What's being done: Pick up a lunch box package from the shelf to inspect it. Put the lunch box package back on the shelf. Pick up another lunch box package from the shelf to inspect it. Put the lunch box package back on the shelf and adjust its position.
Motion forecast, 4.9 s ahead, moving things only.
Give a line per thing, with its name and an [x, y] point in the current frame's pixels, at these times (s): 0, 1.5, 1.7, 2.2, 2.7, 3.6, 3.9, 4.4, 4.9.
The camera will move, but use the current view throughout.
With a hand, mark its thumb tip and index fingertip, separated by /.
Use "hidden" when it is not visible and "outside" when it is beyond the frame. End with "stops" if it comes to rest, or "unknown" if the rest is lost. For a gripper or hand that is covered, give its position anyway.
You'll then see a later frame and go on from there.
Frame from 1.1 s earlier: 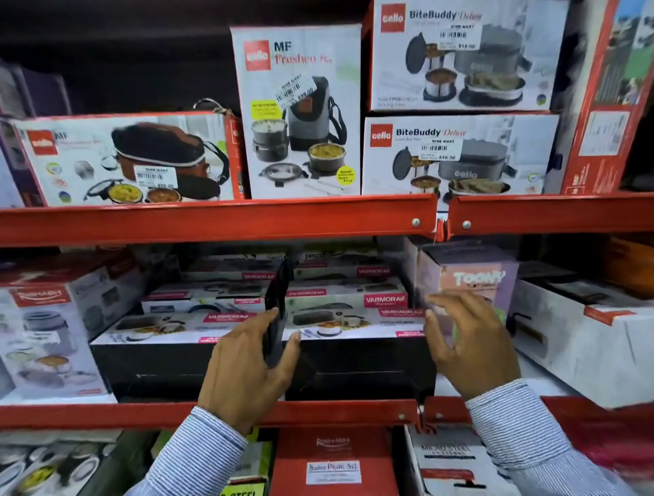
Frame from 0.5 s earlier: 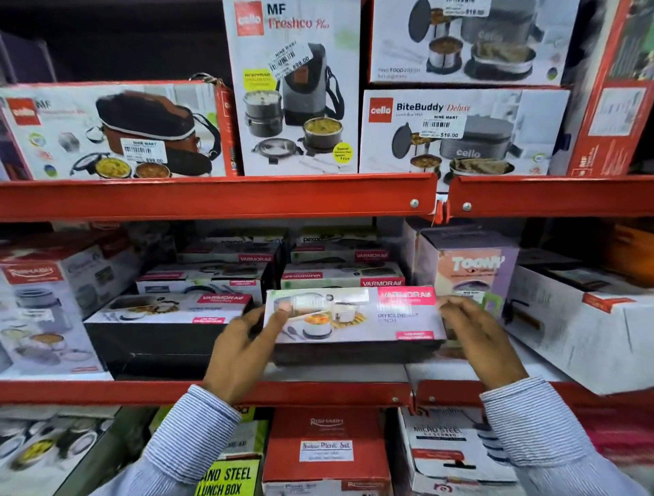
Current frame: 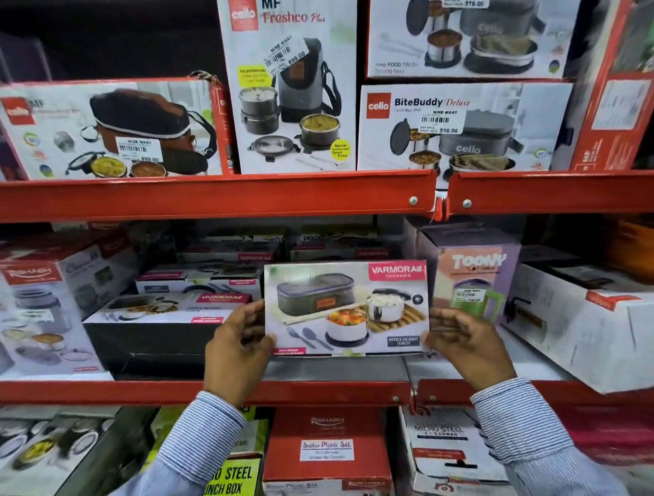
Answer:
white and pink Varmora lunch box package: [346, 309] [351, 334] stops
white and pink Varmora lunch box package: [166, 333] [148, 335] [145, 335] [126, 335] [170, 325] [180, 338] [178, 339] [173, 339] [173, 339]
left hand: [273, 341]/[268, 307] [103, 352]/[86, 332] [97, 341]/[104, 328] [54, 313]/[52, 345] [102, 370]/[95, 338] [110, 376]/[111, 343] [103, 376]/[106, 344] [167, 381]/[169, 373] [288, 373]/[260, 336]
right hand: [422, 344]/[426, 317] [213, 328]/[246, 314] [217, 312]/[249, 301] [223, 307]/[230, 326] [240, 361]/[247, 351] [239, 369]/[259, 353] [235, 375]/[254, 355] [336, 389]/[338, 373] [404, 376]/[427, 343]

